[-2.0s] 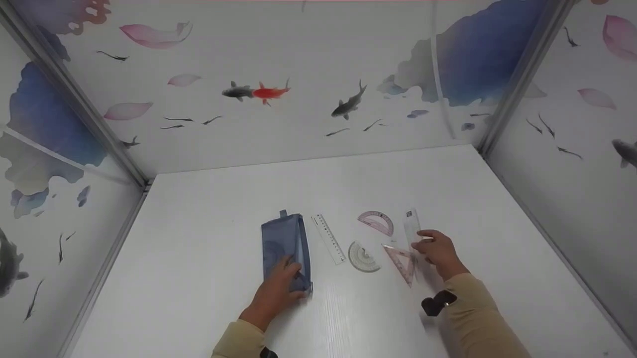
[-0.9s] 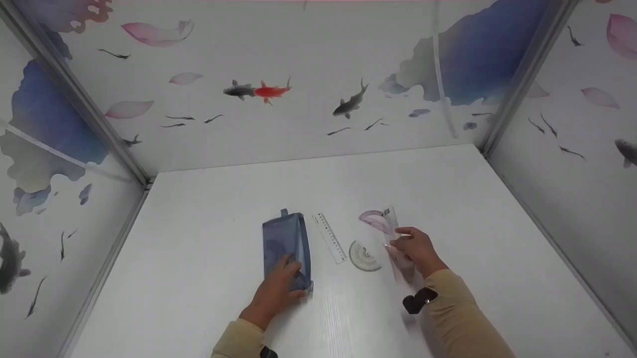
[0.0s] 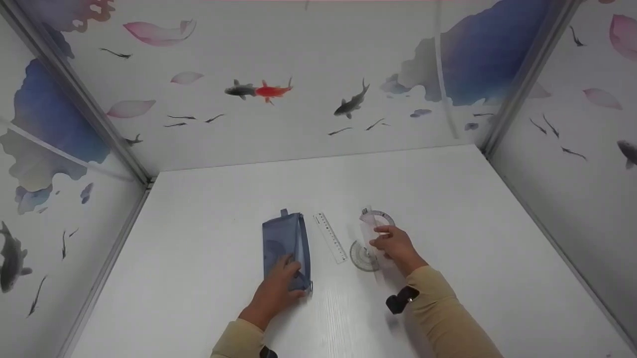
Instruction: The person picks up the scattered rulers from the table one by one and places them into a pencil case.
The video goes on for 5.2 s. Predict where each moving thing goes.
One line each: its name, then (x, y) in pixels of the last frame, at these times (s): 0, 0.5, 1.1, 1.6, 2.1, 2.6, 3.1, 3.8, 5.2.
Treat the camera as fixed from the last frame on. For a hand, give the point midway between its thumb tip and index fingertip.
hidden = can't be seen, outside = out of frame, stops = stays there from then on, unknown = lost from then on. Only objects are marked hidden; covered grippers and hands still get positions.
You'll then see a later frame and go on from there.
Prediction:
clear straight ruler with a dark label: (371, 231) (361, 230) (350, 231) (342, 234) (333, 236) (326, 239) (320, 241) (311, 241) hidden
right hand: (377, 237) (367, 235) (355, 236) (348, 239) (341, 241) (334, 241) (327, 244) (317, 243) (311, 246)

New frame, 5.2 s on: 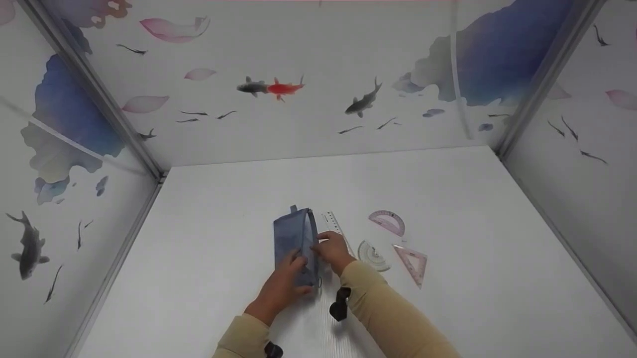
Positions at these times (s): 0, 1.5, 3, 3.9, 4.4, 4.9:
right hand: (319, 244) (334, 237) (361, 239) (372, 245) (379, 245) (389, 247)

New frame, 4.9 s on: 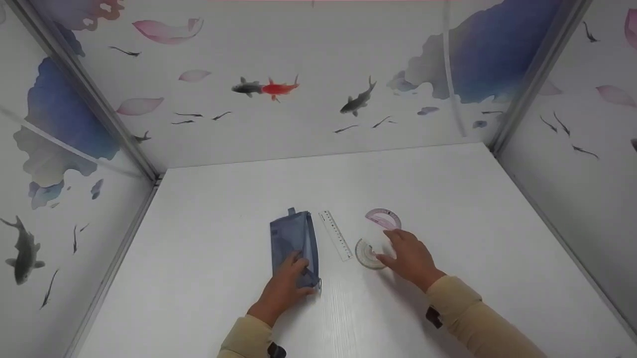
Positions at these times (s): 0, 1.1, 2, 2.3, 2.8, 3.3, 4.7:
right hand: (386, 244) (404, 248) (413, 250) (413, 251) stops

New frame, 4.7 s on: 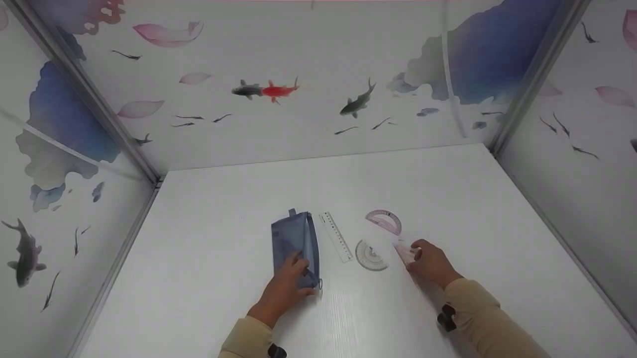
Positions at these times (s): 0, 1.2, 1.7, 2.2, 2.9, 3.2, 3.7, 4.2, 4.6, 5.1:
pink triangle ruler: (406, 255) (407, 254) (399, 250) (389, 245) (378, 242) (372, 241) (362, 241) (352, 243) (343, 244) (332, 247)
right hand: (413, 257) (413, 246) (405, 243) (396, 240) (386, 238) (379, 236) (369, 234) (356, 235) (346, 234) (336, 236)

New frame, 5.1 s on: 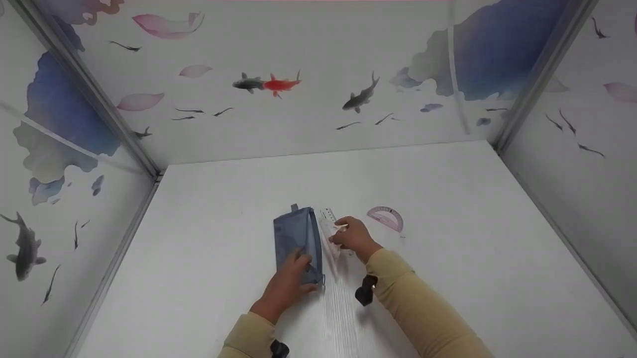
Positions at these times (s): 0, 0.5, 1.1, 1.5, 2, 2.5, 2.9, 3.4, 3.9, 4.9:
pink triangle ruler: (333, 244) (326, 244) (320, 245) (319, 244) hidden hidden hidden hidden hidden hidden
right hand: (337, 232) (330, 235) (327, 238) (328, 239) (326, 240) (328, 238) (330, 234) (339, 228) (349, 225) (365, 225)

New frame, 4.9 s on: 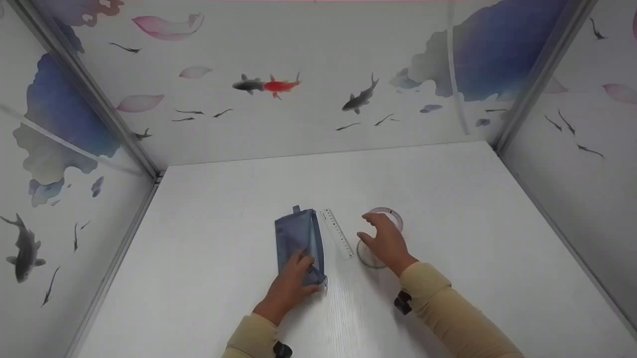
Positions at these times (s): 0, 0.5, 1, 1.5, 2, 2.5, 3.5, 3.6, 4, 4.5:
right hand: (365, 226) (368, 230) (373, 234) (376, 239) (377, 243) (377, 245) (369, 250) (369, 250) (369, 252) (371, 256)

